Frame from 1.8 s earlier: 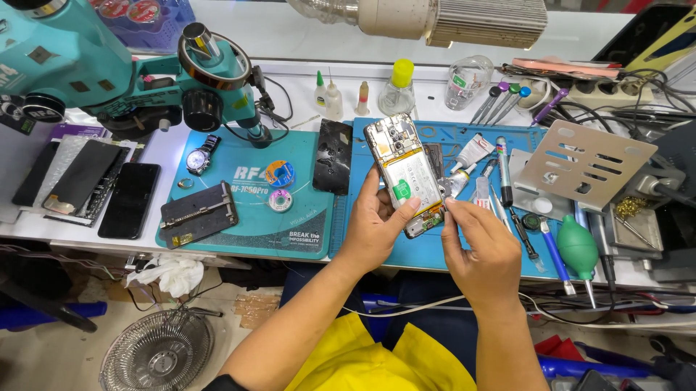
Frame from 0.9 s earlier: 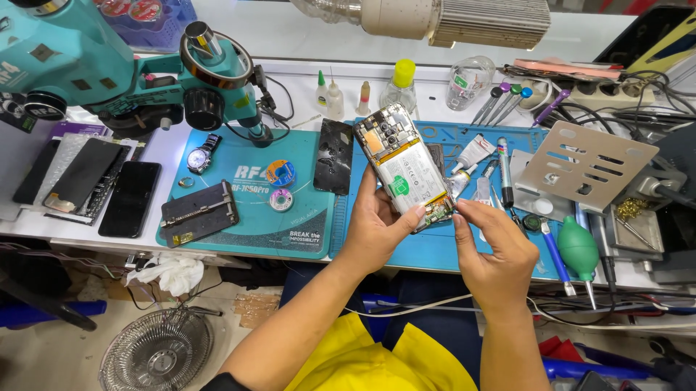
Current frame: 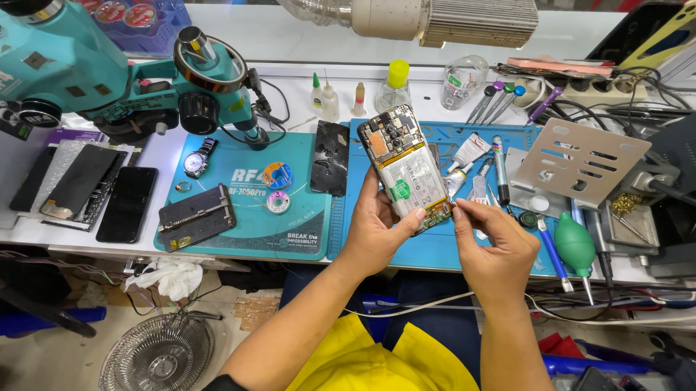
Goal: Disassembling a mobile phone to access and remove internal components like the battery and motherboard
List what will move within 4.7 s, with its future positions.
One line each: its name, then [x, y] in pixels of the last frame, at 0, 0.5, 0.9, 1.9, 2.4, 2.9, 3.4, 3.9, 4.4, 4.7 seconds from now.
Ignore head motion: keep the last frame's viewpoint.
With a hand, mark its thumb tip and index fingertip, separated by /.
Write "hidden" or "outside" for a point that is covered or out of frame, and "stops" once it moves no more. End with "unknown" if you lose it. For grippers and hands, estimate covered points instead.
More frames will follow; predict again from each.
opened phone with exposed battery: [405, 168] [402, 169] [408, 169] [388, 165] [379, 165] [374, 172] [398, 161] [344, 153] [348, 148] [358, 142]
left hand: [422, 212]/[390, 153] [423, 213]/[385, 154] [424, 217]/[393, 156] [427, 207]/[372, 148] [414, 200]/[363, 152] [403, 213]/[369, 168] [421, 200]/[394, 156] [371, 180]/[334, 143] [381, 181]/[339, 144] [389, 180]/[351, 137]
right hand: [461, 207]/[460, 203] [448, 209]/[446, 205] [441, 214]/[444, 212] [458, 212]/[459, 207] [443, 208]/[444, 200] [424, 206]/[421, 202] [445, 198]/[444, 189] [563, 191]/[562, 184] [504, 237]/[508, 233] [504, 237]/[512, 234]

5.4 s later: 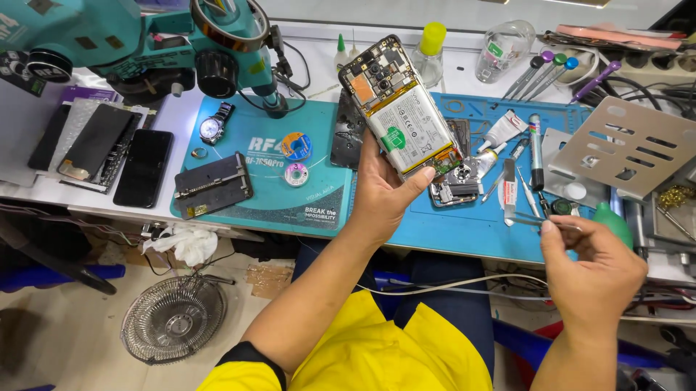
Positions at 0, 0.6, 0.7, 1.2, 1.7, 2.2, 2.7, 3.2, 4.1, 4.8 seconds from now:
opened phone with exposed battery: [400, 112] [402, 112] [406, 112] [425, 121] [430, 121] [436, 128] [437, 130] [434, 130] [430, 133] [425, 139]
metal tweezers: [544, 222] [600, 287] [602, 298] [568, 279] [548, 255] [545, 252] [539, 246] [549, 251] [530, 248] [572, 265]
left hand: [430, 169]/[393, 111] [433, 168]/[391, 108] [439, 169]/[397, 110] [457, 186]/[416, 121] [464, 189]/[426, 123] [470, 190]/[438, 129] [471, 187]/[439, 126] [469, 187]/[436, 128] [462, 186]/[432, 133] [463, 180]/[426, 141]
right hand: [552, 221]/[555, 218] [555, 233]/[567, 227] [557, 237]/[567, 235] [516, 230]/[537, 232] [498, 214]/[521, 217] [493, 205]/[511, 217] [493, 205]/[508, 218] [500, 208]/[517, 217] [484, 207]/[499, 216] [535, 218]/[524, 214]

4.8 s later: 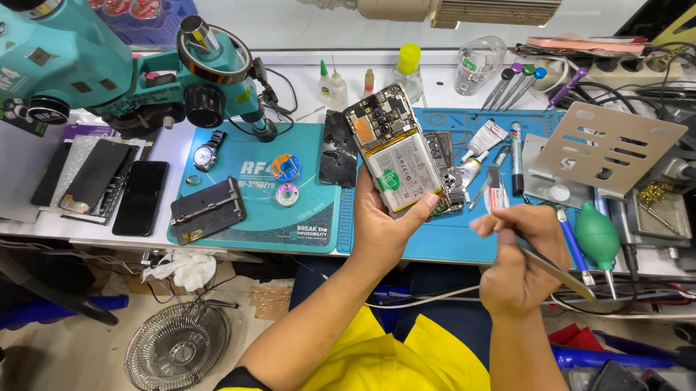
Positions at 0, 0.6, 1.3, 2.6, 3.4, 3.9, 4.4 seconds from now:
opened phone with exposed battery: [396, 154] [417, 161] [420, 161] [404, 149] [414, 159] [420, 166] [419, 166]
metal tweezers: [549, 266] [453, 233] [524, 214] [569, 255] [569, 240] [576, 231] [573, 225]
left hand: [434, 191]/[397, 157] [443, 215]/[421, 164] [445, 210]/[419, 158] [433, 199]/[393, 141] [437, 205]/[406, 148] [437, 204]/[415, 154] [436, 204]/[417, 156]
right hand: [505, 223]/[495, 220] [457, 204]/[448, 200] [495, 187]/[492, 188] [517, 230]/[528, 221] [515, 217]/[519, 208] [527, 208]/[528, 203] [516, 206]/[515, 203]

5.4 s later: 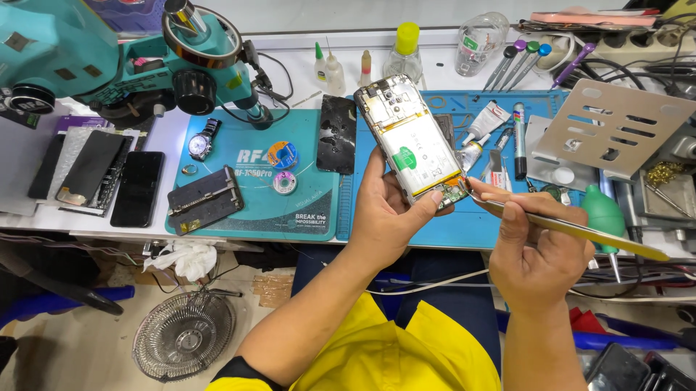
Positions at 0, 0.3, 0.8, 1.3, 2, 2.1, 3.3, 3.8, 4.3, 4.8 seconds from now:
opened phone with exposed battery: [411, 146] [411, 148] [400, 142] [401, 143] [365, 131] [364, 130] [386, 134] [397, 139] stops
metal tweezers: [569, 227] [573, 230] [521, 246] [528, 253] [551, 189] [532, 185] hidden hidden hidden hidden
flat metal opening tool with red label: [497, 173] [497, 173] [497, 173] [497, 173] [497, 173] [497, 173] [573, 165] [545, 206] [538, 188] [553, 182]
left hand: [440, 195]/[408, 138] [437, 193]/[406, 138] [439, 193]/[397, 141] [441, 194]/[397, 140] [407, 186]/[360, 129] [408, 184]/[356, 125] [426, 202]/[381, 132] [436, 205]/[391, 130] [434, 202]/[388, 129] [435, 197]/[400, 129]
right hand: [511, 205]/[520, 201] [514, 207]/[523, 200] [475, 220]/[482, 213] [483, 226]/[486, 216] [538, 199]/[556, 222] [526, 205]/[542, 225] [528, 183]/[544, 184] [469, 194]/[491, 197] [474, 186]/[504, 194] [471, 181]/[496, 185]

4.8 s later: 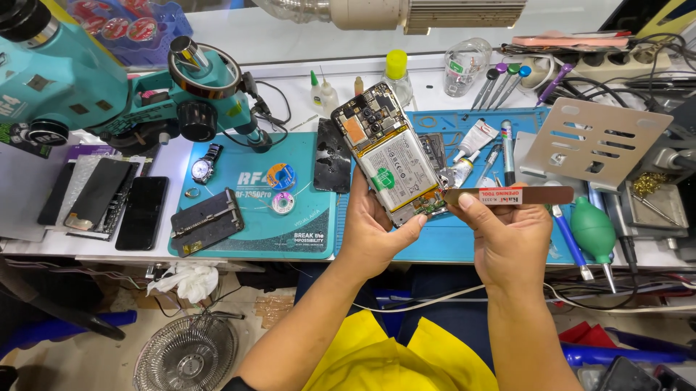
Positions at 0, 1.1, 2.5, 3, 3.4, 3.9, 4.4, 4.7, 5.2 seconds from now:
flat metal opening tool with red label: [508, 195] [496, 197] [484, 203] [483, 216] [501, 208] [516, 224] [518, 213] [512, 209] [510, 203]
right hand: [459, 195]/[484, 198] [452, 194]/[475, 203] [445, 200]/[472, 212] [444, 205]/[470, 217] [452, 198]/[477, 202] [470, 211]/[485, 214] [468, 204]/[492, 208] [463, 200]/[486, 204] [462, 195]/[488, 202]

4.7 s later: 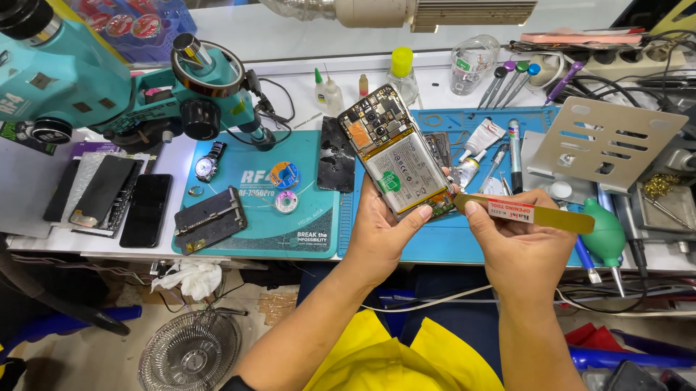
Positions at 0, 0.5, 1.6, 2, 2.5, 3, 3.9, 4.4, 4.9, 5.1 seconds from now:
flat metal opening tool with red label: [523, 213] [521, 206] [501, 198] [501, 196] [500, 198] [515, 203] [528, 212] [544, 210] [542, 198] [508, 200]
left hand: [433, 208]/[405, 155] [430, 203]/[405, 150] [425, 197]/[403, 153] [424, 196]/[403, 150] [423, 199]/[402, 154] [420, 190]/[389, 136] [430, 197]/[406, 138] [431, 199]/[401, 143] [430, 194]/[392, 139] [427, 195]/[391, 143]
right hand: [471, 203]/[495, 207] [470, 198]/[497, 205] [456, 192]/[483, 200] [451, 189]/[477, 198] [450, 192]/[475, 198] [466, 187]/[490, 197] [474, 196]/[508, 172] [513, 186]/[535, 170] [488, 193]/[500, 186] [462, 201]/[480, 191]

